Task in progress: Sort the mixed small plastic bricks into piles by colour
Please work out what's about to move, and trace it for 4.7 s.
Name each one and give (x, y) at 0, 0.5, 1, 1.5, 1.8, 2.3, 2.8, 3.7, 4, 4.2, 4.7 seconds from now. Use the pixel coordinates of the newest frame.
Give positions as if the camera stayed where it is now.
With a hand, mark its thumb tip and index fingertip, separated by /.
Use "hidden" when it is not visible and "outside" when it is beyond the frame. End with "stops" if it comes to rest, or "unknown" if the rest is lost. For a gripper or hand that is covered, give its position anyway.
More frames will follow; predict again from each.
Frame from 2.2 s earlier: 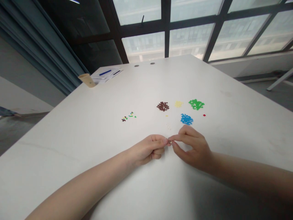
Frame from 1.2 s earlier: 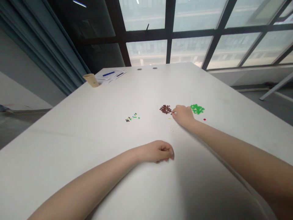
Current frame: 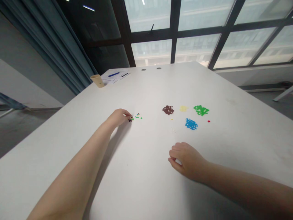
pale yellow brick: hidden hidden (166, 129) (170, 138) (169, 138) (173, 141) (179, 135) (190, 114) (188, 111) (187, 109) hidden
left hand: (130, 117)/(132, 117) (130, 116)/(131, 117) (164, 130)/(163, 128) (168, 140)/(169, 136) (167, 139)/(169, 136) (170, 144)/(171, 141) (170, 152)/(166, 153) (169, 150)/(164, 152) (169, 150)/(163, 152) (169, 150)/(163, 152) (143, 117)/(145, 117)
right hand: (172, 158)/(176, 163) (172, 159)/(176, 163) (173, 159)/(176, 162) (172, 159)/(176, 162) (175, 146)/(174, 145) (176, 143)/(175, 142) (182, 138)/(183, 137) (192, 114)/(192, 114) (191, 112)/(190, 112) (191, 110)/(189, 110) (181, 136)/(183, 140)

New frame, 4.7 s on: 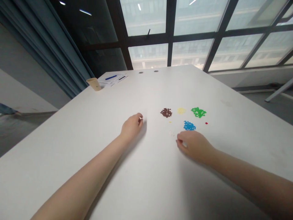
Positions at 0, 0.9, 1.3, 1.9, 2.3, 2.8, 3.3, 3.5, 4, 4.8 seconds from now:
small blue brick: hidden hidden (156, 125) (172, 141) (173, 143) (174, 144) (176, 147) (175, 145) stops
left hand: (142, 121)/(143, 120) (135, 118)/(135, 119) (155, 123)/(155, 123) (172, 142)/(172, 142) (172, 143)/(172, 144) (173, 144)/(173, 146) (175, 148)/(174, 149) (171, 145)/(172, 146) (164, 148)/(167, 149) (170, 145)/(173, 146)
right hand: (180, 139)/(182, 143) (174, 156)/(180, 161) (174, 156)/(181, 161) (176, 158)/(182, 161) (176, 158)/(182, 161) (181, 148)/(180, 146) (180, 149)/(178, 150) stops

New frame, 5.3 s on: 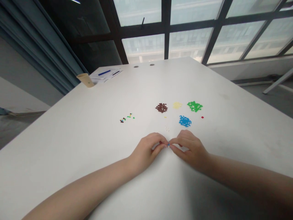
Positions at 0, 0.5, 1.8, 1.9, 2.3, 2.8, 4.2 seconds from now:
small blue brick: (168, 144) (187, 128) hidden hidden hidden hidden hidden
long green brick: (129, 117) (129, 117) (129, 117) (129, 117) (128, 117) (160, 134) (172, 146)
left hand: (165, 144)/(167, 147) (164, 144)/(166, 146) (128, 115)/(130, 114) (126, 116)/(128, 115) (127, 117)/(129, 118) (156, 134)/(160, 133) (168, 147)/(169, 147)
right hand: (172, 145)/(170, 146) (189, 128)/(189, 130) (180, 157)/(184, 162) (181, 156)/(184, 162) (180, 156)/(184, 162) (179, 156)/(183, 161) (177, 147)/(175, 148)

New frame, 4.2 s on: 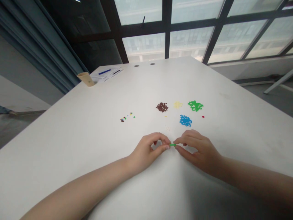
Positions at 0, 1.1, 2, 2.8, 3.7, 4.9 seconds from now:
long green brick: (173, 145) (202, 109) (201, 109) hidden hidden hidden
green brick: (134, 117) (134, 117) (134, 117) (134, 117) (135, 117) (169, 148)
left hand: (169, 145)/(169, 146) (173, 169)/(173, 169) (170, 156)/(170, 158) (170, 156)/(170, 158) (134, 118)/(136, 118) (171, 151)/(168, 150)
right hand: (178, 145)/(176, 147) (204, 109)/(204, 110) (205, 112)/(202, 113) (207, 113)/(203, 116) (184, 170)/(180, 172) (178, 155)/(176, 154)

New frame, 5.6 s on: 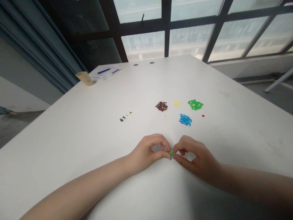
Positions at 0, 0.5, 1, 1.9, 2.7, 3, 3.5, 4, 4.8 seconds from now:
green brick: (172, 153) (177, 144) (203, 106) (201, 107) hidden hidden hidden hidden hidden
tiny green brick: (130, 112) (130, 112) (130, 112) (130, 112) (130, 112) (130, 112) (167, 144) (171, 150) (192, 109)
left hand: (173, 156)/(169, 155) (172, 160)/(171, 157) (171, 165)/(171, 161) (146, 125)/(149, 123) (132, 113)/(134, 113) (153, 123)/(155, 123) (168, 143)/(170, 145) (172, 150)/(172, 155) (175, 152)/(177, 154)
right hand: (176, 155)/(175, 157) (181, 146)/(182, 147) (203, 108)/(205, 109) (203, 109)/(206, 112) (179, 166)/(183, 170) (178, 166)/(182, 169) (176, 158)/(180, 163) (176, 152)/(173, 152) (196, 114)/(193, 114)

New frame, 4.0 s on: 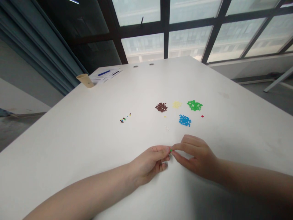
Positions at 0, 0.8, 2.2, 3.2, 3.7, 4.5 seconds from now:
tiny green brick: (171, 150) (191, 110) hidden hidden hidden hidden
small brown brick: (130, 114) (130, 114) (130, 114) (131, 114) (131, 114) (167, 141)
left hand: (172, 150)/(171, 155) (174, 152)/(177, 154) (127, 114)/(129, 113) (132, 116)/(133, 116) (129, 116)/(132, 117) (167, 142)/(167, 142)
right hand: (175, 152)/(173, 152) (195, 114)/(192, 115) (182, 166)/(191, 170) (181, 165)/(190, 169) stops

